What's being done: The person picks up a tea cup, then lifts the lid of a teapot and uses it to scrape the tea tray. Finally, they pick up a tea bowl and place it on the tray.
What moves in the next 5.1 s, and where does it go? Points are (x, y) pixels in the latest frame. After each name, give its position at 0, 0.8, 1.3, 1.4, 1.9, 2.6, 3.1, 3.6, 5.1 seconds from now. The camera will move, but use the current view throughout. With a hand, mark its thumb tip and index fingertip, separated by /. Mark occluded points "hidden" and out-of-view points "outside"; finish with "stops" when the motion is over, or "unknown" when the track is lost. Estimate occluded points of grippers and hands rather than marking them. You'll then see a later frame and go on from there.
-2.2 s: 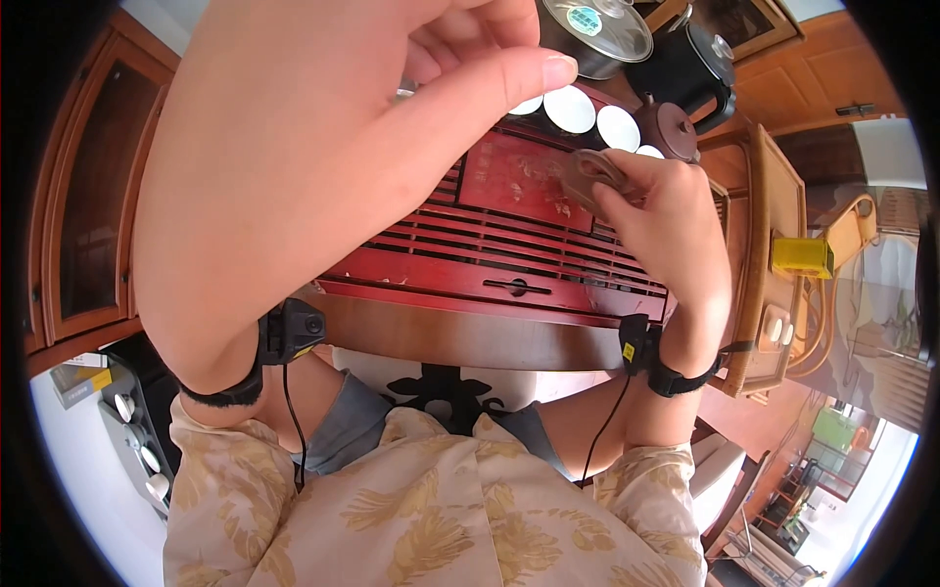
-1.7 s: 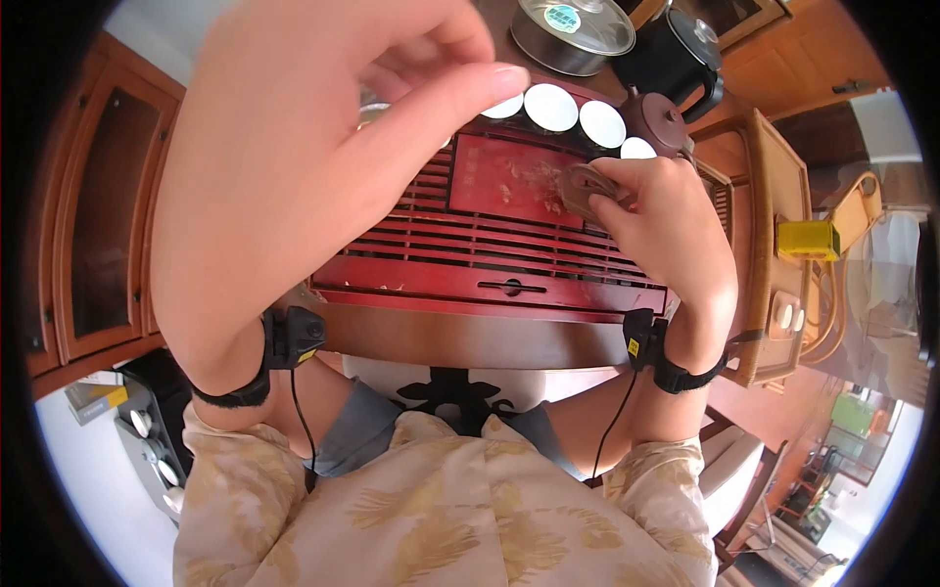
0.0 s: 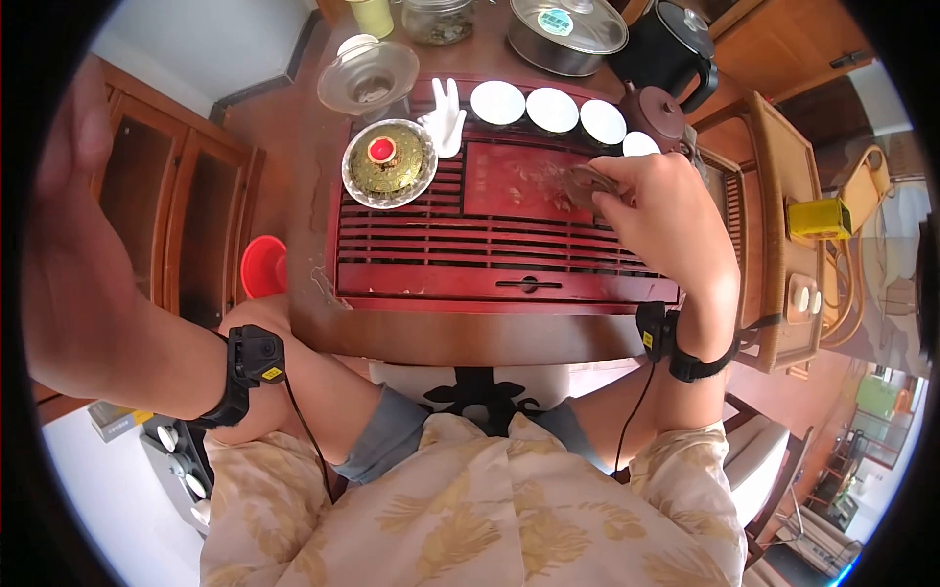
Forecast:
folded brown tea cloth: (590, 186) (524, 156) (524, 157) (524, 157) (517, 153) (539, 151) (533, 162) (529, 177) (555, 176)
right hand: (608, 193)/(593, 165) (540, 169)/(530, 135) (539, 171)/(533, 140) (539, 171)/(534, 142) (530, 163)/(521, 136) (549, 161)/(541, 136) (541, 173)/(533, 160) (547, 186)/(539, 172) (571, 183)/(564, 171)

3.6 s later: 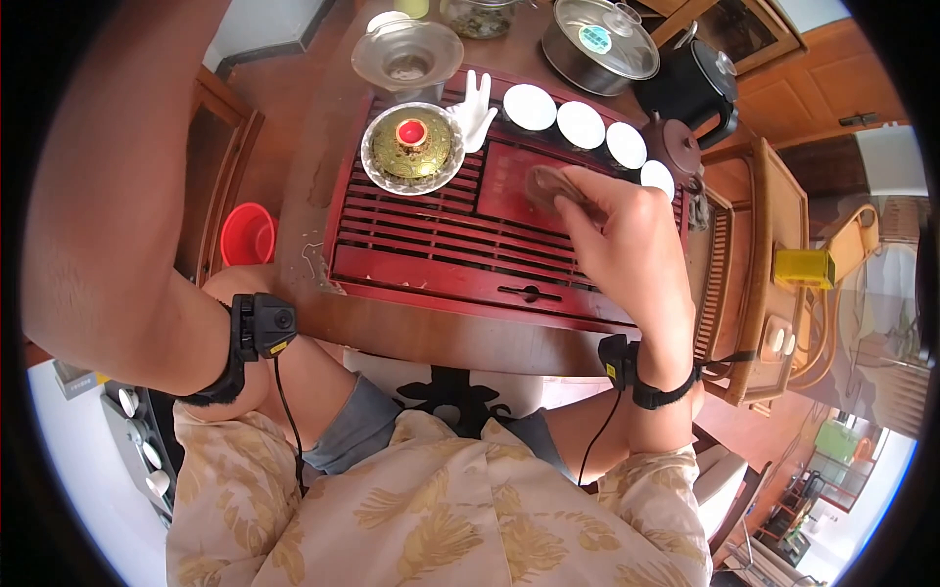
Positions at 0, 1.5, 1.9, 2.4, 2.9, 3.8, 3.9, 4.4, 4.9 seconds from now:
folded brown tea cloth: (554, 188) (578, 192) (577, 193) (556, 160) (528, 178) (503, 199) (503, 212) (513, 213) (577, 194)
right hand: (571, 200)/(564, 185) (593, 201)/(587, 188) (593, 204)/(587, 188) (569, 178)/(569, 159) (548, 204)/(544, 188) (528, 210)/(523, 190) (538, 225)/(528, 202) (547, 215)/(534, 195) (596, 202)/(596, 190)

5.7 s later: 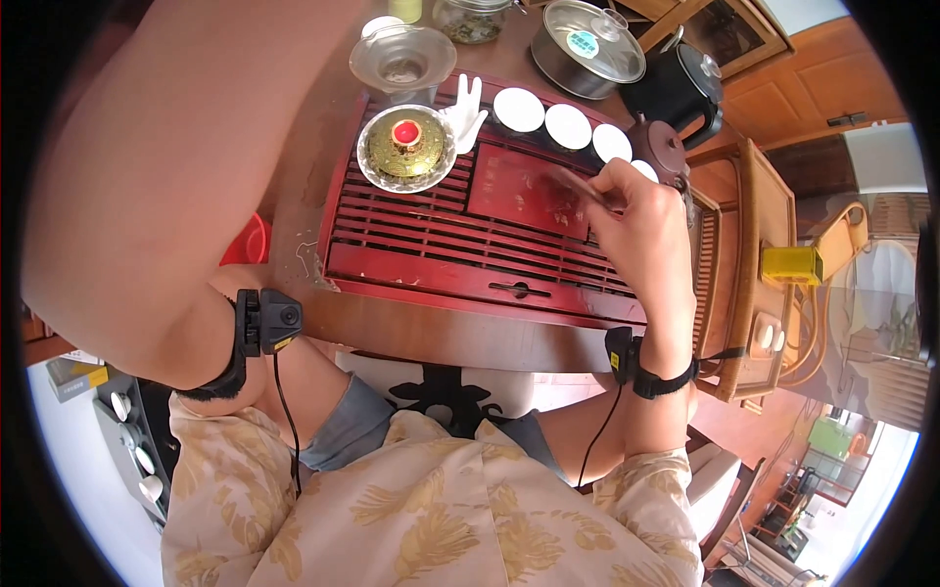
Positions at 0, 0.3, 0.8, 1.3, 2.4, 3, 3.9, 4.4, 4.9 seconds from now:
folded brown tea cloth: (582, 188) (572, 210) (569, 237) (582, 214) (593, 222) (569, 192) (588, 180) (609, 187) (531, 180)
left hand: (348, 41)/(329, 36) (366, 44)/(349, 39) (373, 58)/(355, 53) (585, 185)/(588, 142) (590, 233)/(591, 208) (571, 201)/(562, 183) (576, 191)/(594, 145) (531, 110)/(528, 76) (527, 104)/(515, 75)
right hand: (595, 201)/(600, 191) (597, 224)/(595, 211) (594, 247)/(592, 233) (609, 225)/(586, 200) (674, 208)/(678, 194) (682, 215)/(686, 201) (602, 210)/(610, 177) (619, 199)/(622, 188) (540, 190)/(543, 179)

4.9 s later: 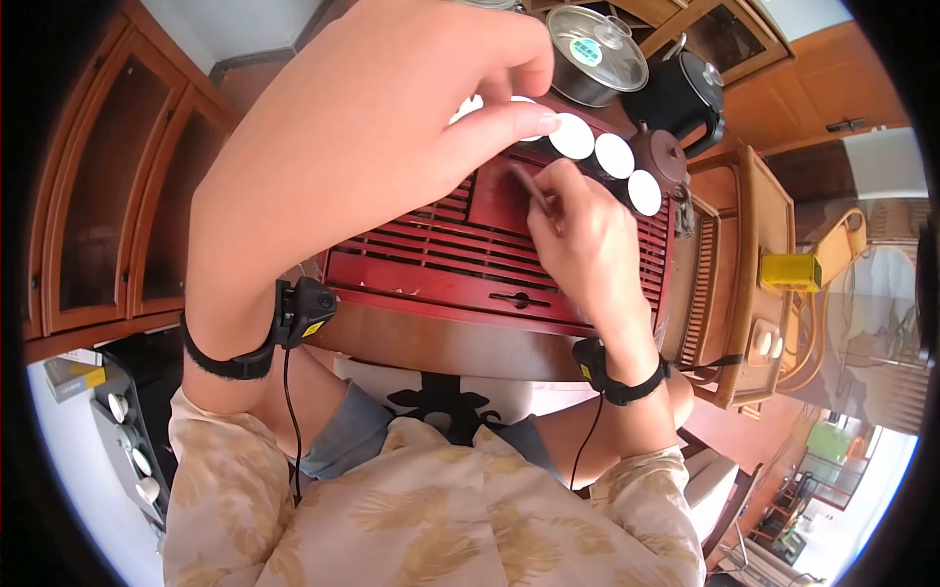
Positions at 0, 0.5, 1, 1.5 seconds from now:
folded brown tea cloth: (533, 191) (508, 198) (512, 211) (567, 203)
left hand: (534, 117)/(521, 87) (556, 120)/(513, 103) (559, 124)/(516, 112) (573, 132)/(529, 109)
right hand: (542, 200)/(545, 189) (537, 215)/(530, 202) (522, 222)/(524, 187) (577, 221)/(580, 196)

